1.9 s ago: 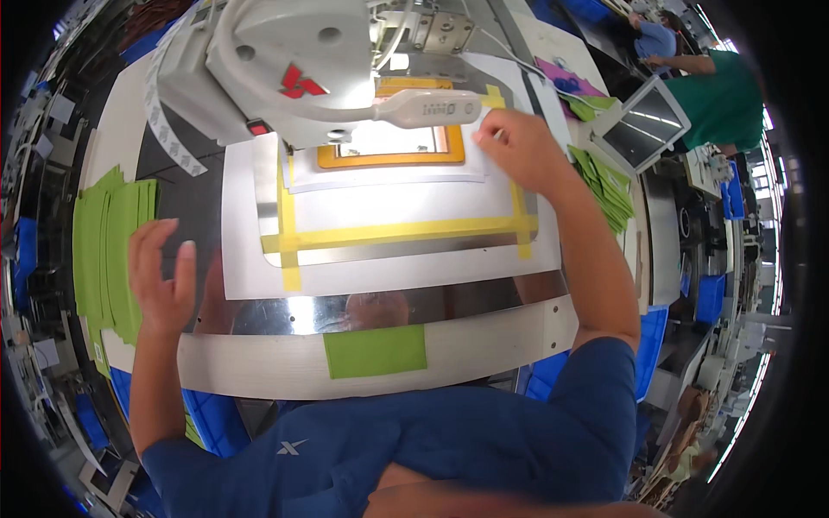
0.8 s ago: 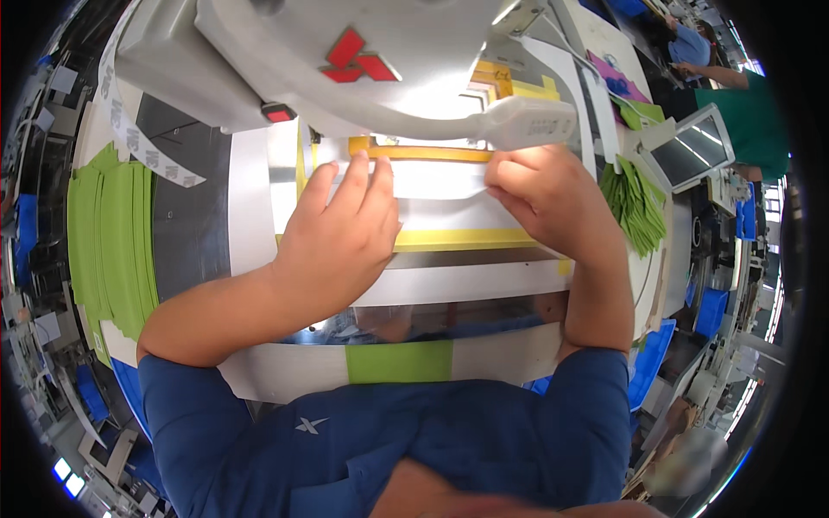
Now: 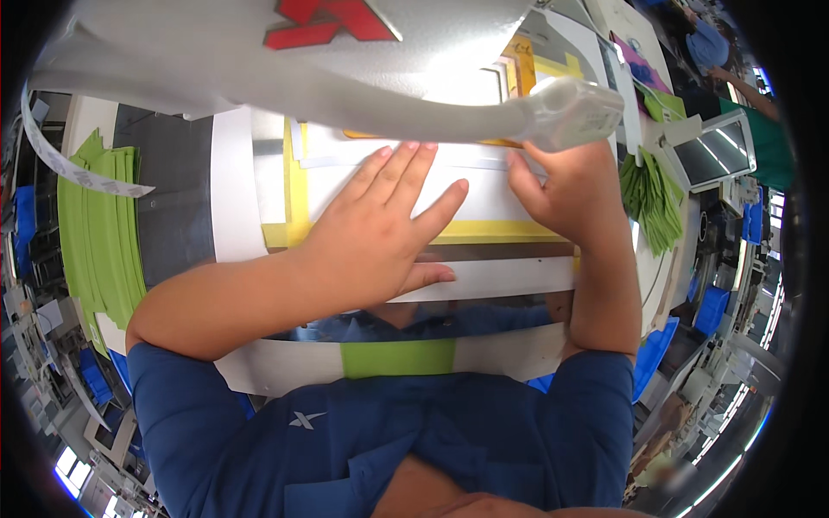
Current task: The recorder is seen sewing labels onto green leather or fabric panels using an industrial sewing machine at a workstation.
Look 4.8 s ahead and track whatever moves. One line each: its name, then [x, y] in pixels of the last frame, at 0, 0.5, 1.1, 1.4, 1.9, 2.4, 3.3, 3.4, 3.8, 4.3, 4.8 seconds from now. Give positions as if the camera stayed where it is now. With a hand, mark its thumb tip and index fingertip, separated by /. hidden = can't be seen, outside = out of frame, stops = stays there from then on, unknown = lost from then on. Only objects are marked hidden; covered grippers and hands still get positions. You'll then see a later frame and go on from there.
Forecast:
long green fabric panel: [119, 236] [119, 236] [119, 236] [119, 236] [119, 236] [130, 212] [119, 224] [125, 220] [183, 175] [192, 187] [190, 188]
left hand: [445, 276]/[466, 189] [448, 265]/[468, 174] [444, 264]/[464, 175] [445, 264]/[467, 176] [347, 250]/[345, 163] [136, 229]/[125, 218] [101, 210]/[98, 191] [82, 213]/[77, 196] [202, 245]/[190, 204] [238, 290]/[209, 228] [224, 292]/[199, 228]
right hand: [523, 159]/[519, 147] [540, 128]/[530, 113] [535, 135]/[526, 123] [516, 143]/[509, 134] [502, 138]/[493, 127] [442, 154]/[431, 128] [426, 207]/[428, 165] [426, 207]/[427, 165] [410, 220]/[416, 189] [312, 233]/[308, 214] [287, 234]/[287, 218]

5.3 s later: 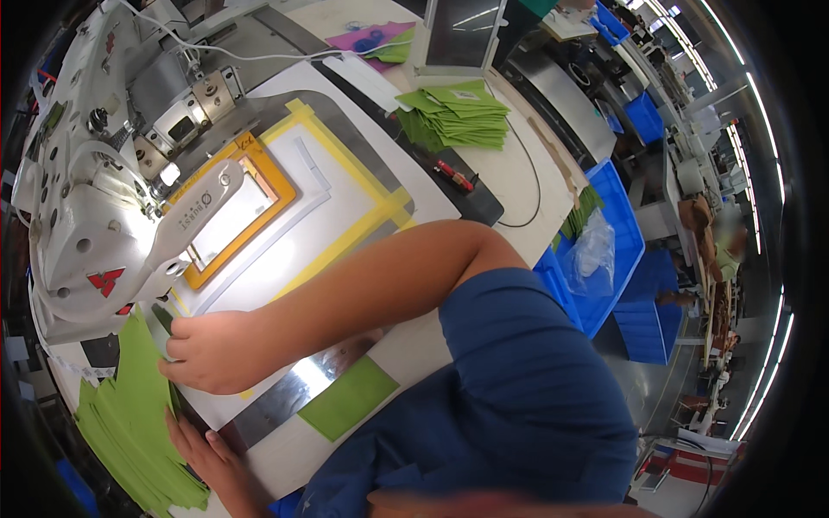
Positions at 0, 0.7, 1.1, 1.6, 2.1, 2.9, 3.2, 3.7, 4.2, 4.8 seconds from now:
long green fabric panel: [145, 382] [161, 357] [165, 353] [208, 273] [232, 234] [225, 225] stops
long green fabric panel: hidden [163, 391] [165, 395] [147, 396] [151, 376] [143, 385] [153, 384] [146, 384] [149, 386] [155, 384]
left hand: [208, 432]/[178, 413] [196, 422]/[170, 418] [199, 417]/[172, 419] [203, 354]/[166, 338] [279, 360]/[230, 316] [279, 367]/[229, 315] [277, 364]/[227, 317] [282, 362]/[232, 316] [278, 360]/[227, 317] [260, 350]/[202, 317]
right hand: [206, 376]/[201, 365] [260, 321]/[234, 314] [259, 304]/[242, 291] [319, 237]/[295, 220] [348, 215]/[332, 197] [336, 244]/[338, 232] [332, 239]/[339, 227] [334, 248]/[341, 232] [335, 250]/[337, 232] [344, 228]/[354, 220]

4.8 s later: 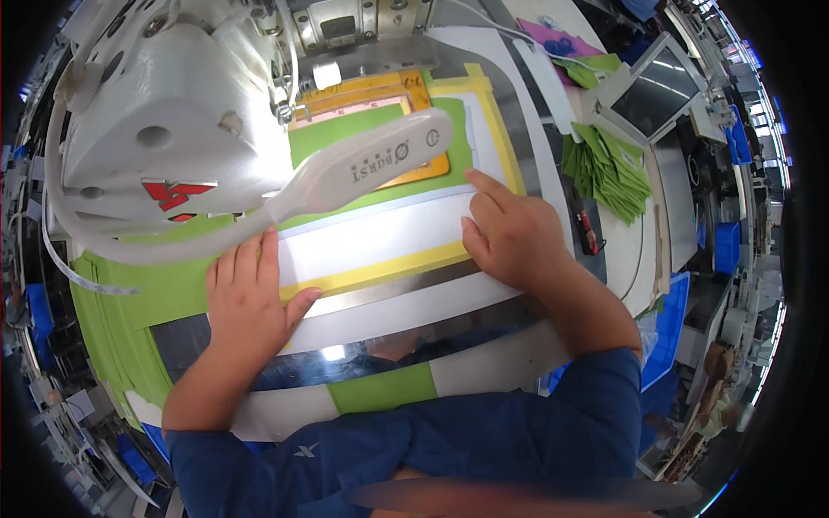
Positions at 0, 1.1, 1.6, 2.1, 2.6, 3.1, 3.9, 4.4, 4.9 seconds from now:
long green fabric panel: [343, 142] [343, 168] [357, 150] [358, 158] stops
long green fabric panel: [179, 282] [164, 277] [189, 258] [119, 307] [130, 330] stops
left hand: [314, 293]/[267, 232] [310, 270]/[269, 235] [148, 240]/[137, 237] [84, 325]/[79, 330] [231, 467]/[306, 388] unknown
right hand: [471, 221]/[485, 219] [475, 225]/[491, 218] [454, 226]/[471, 217] [439, 222]/[455, 214] [444, 207]/[463, 206] [457, 188]/[475, 195] stops

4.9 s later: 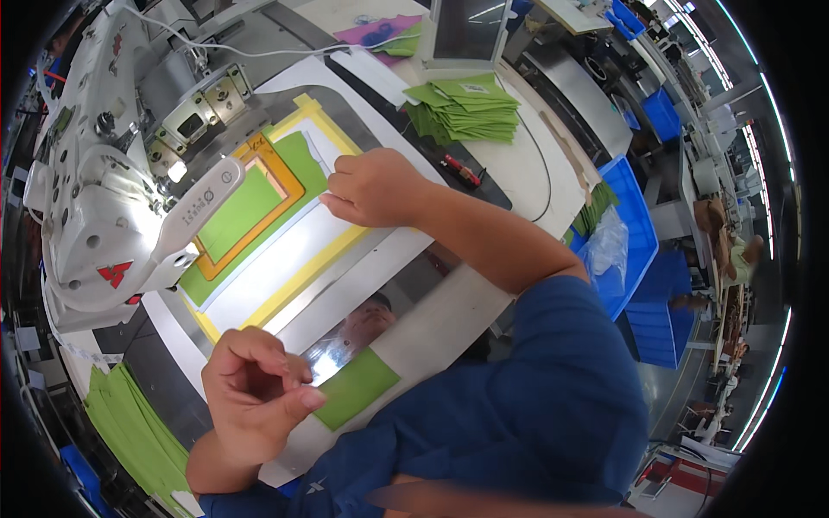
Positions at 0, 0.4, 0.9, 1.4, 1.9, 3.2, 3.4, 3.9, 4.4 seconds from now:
small green piece with white label: [469, 91] [469, 91] [469, 91] [467, 88] [436, 88] [241, 218] [241, 226] [248, 225] [223, 228]
left hand: [324, 398]/[270, 357] [240, 408]/[211, 391] [252, 447]/[240, 421] [254, 412]/[241, 406] [269, 294]/[229, 256] [230, 302]/[201, 284] [255, 301]/[227, 277] [264, 291]/[226, 260] [254, 290]/[215, 263]
right hand: [327, 202]/[347, 198] [320, 206]/[341, 202] [386, 111]/[403, 111] [477, 85]/[467, 76] [456, 83]/[452, 79] [243, 188]/[248, 184] [241, 186]/[241, 185] [247, 197]/[247, 191] [219, 203]/[190, 206]

